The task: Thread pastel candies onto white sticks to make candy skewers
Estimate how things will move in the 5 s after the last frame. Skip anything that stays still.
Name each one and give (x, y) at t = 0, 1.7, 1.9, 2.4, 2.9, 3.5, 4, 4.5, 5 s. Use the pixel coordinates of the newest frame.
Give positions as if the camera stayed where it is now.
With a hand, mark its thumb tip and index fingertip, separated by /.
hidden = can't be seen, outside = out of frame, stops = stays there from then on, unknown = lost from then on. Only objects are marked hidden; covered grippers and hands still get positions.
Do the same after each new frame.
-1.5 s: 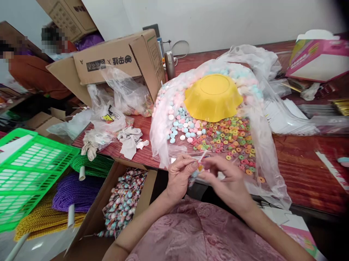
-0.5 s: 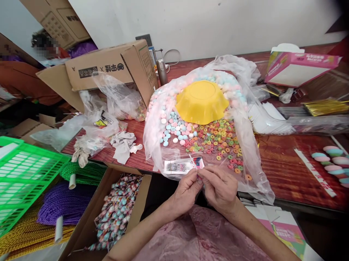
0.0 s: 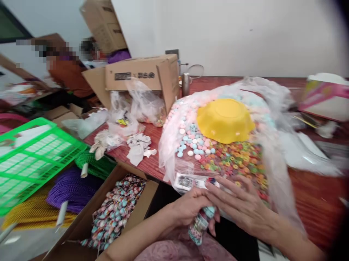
wrapped pastel candy skewer: (202, 220) hidden hidden (225, 181) (211, 178) (213, 181) (215, 182) (213, 198) (201, 225)
gold twist tie: hidden hidden hidden hidden hidden hidden (216, 175) (221, 195) (218, 216)
right hand: (228, 202)/(208, 198) (295, 204)/(290, 208) (300, 204)/(297, 209) (246, 195)/(234, 182) (220, 179)/(211, 167) (224, 182)/(213, 169) (224, 185)/(225, 185) (234, 203)/(222, 204) (233, 232)/(217, 232)

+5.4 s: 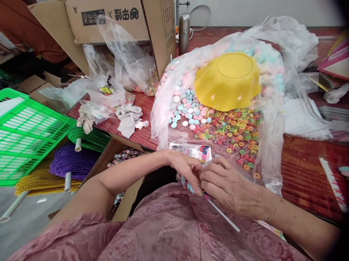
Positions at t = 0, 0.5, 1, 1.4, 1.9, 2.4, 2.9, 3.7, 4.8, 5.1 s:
wrapped pastel candy skewer: (188, 184) (220, 136) (204, 157) (138, 172) hidden hidden hidden hidden hidden hidden
pastel candy skewer: outside outside outside outside outside outside outside outside (221, 155) (214, 155)
clear printed candy wrapper: hidden hidden hidden (188, 150) (188, 150) (188, 150) (194, 151) (191, 149) (198, 151) (199, 153)
gold twist tie: (211, 167) (217, 154) (213, 150) (149, 174) hidden hidden hidden hidden hidden hidden
left hand: (201, 200)/(197, 194) (224, 169)/(223, 173) (213, 164)/(216, 158) (139, 170)/(143, 173) (189, 157)/(195, 157) (193, 151)/(196, 152) (192, 148)/(189, 151) (193, 151)/(195, 152) (193, 150)/(191, 151) (194, 153)/(195, 155)
right hand: (206, 188)/(205, 193) (222, 155)/(222, 164) (219, 153)/(215, 160) (177, 179)/(172, 176) (287, 156)/(275, 151) (305, 148)/(299, 149) (236, 163)/(226, 155) (313, 189)/(301, 179) (264, 169)/(251, 165) (251, 166)/(242, 163)

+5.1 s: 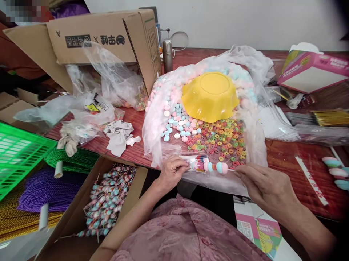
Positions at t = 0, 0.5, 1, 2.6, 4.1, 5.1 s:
pastel candy skewer: (208, 167) (209, 162) (206, 159) (208, 160) (209, 165) (209, 167)
left hand: (190, 166)/(190, 169) (204, 167)/(206, 158) (197, 178)/(195, 155) (208, 166)/(196, 161) (214, 189)/(206, 173) (210, 169)/(203, 163)
right hand: (244, 175)/(235, 173) (247, 171)/(240, 169) (235, 160)/(230, 160) unknown

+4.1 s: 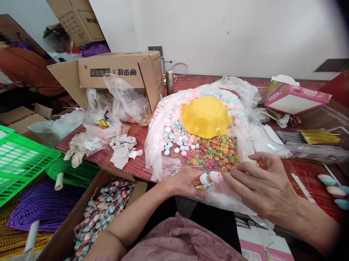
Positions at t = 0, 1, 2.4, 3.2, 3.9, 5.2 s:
pastel candy skewer: (206, 179) (206, 181) (203, 175) (201, 180) (201, 179) (202, 195)
clear printed candy wrapper: (198, 181) (198, 178) (194, 175) (196, 178) (197, 180) (200, 195)
left hand: (212, 203)/(204, 187) (207, 183)/(201, 177) (208, 192)/(204, 181) (212, 192)/(207, 185) (210, 193)/(206, 184) (212, 220)/(201, 207)
right hand: (233, 180)/(225, 182) (238, 186)/(225, 187) (226, 177)/(220, 178) (212, 179)/(206, 183) (218, 168)/(216, 168) (219, 181)/(218, 187)

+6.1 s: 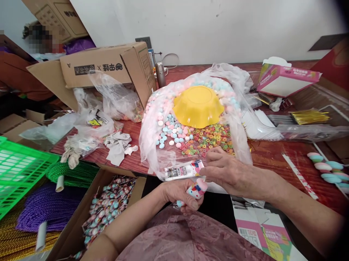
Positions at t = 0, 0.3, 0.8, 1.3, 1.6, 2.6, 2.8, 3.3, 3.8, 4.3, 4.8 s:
pastel candy skewer: (193, 193) (192, 188) (191, 186) (189, 194) (185, 197) (191, 190) (190, 191) (185, 191) (189, 188) (189, 189) (186, 191)
clear printed candy wrapper: (193, 193) (192, 189) (190, 186) (188, 195) (185, 197) (191, 190) (190, 191) (185, 191) (188, 188) (189, 189) (186, 191)
left hand: (199, 212)/(192, 206) (200, 209)/(192, 203) (204, 210)/(192, 195) (197, 225)/(188, 205) (191, 222)/(186, 208) (202, 203)/(193, 190) (204, 206)/(196, 193) (199, 211)/(194, 185) (202, 205)/(199, 195) (199, 201)/(195, 192) (196, 181)/(193, 195)
right hand: (208, 176)/(203, 181) (213, 171)/(210, 175) (211, 171)/(210, 174) (210, 176)/(215, 185) (208, 181)/(214, 188) (218, 186)/(210, 191) (214, 184)/(212, 191) (206, 185)/(203, 191) (211, 181)/(211, 190) (203, 184)/(202, 191) (198, 175)/(196, 180)

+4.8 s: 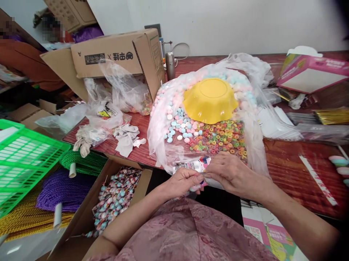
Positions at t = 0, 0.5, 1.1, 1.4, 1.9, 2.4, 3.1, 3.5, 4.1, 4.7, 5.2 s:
pastel candy skewer: (197, 186) (197, 181) (200, 182) (195, 188) (189, 192) hidden hidden (216, 181) (210, 184) (192, 190) (197, 187)
clear printed candy wrapper: (197, 186) (197, 181) (200, 182) (195, 188) (189, 192) hidden hidden (216, 181) (210, 184) (192, 190) (197, 187)
gold twist tie: hidden hidden hidden hidden hidden hidden (284, 144) (284, 144) (274, 155) (208, 180) hidden
left hand: (208, 177)/(204, 190) (197, 159)/(203, 160) (206, 166)/(204, 177) (206, 171)/(205, 179) (204, 184)/(201, 190) (202, 188)/(199, 193) (241, 190)/(237, 198) (229, 170)/(225, 179) (223, 172)/(220, 175) (206, 178)/(206, 183) (207, 172)/(205, 178)
right hand: (211, 171)/(207, 175) (203, 165)/(202, 169) (209, 168)/(205, 168) (203, 168)/(204, 170) (216, 175)/(198, 177) (208, 178)/(202, 178) (244, 187)/(250, 198) unknown

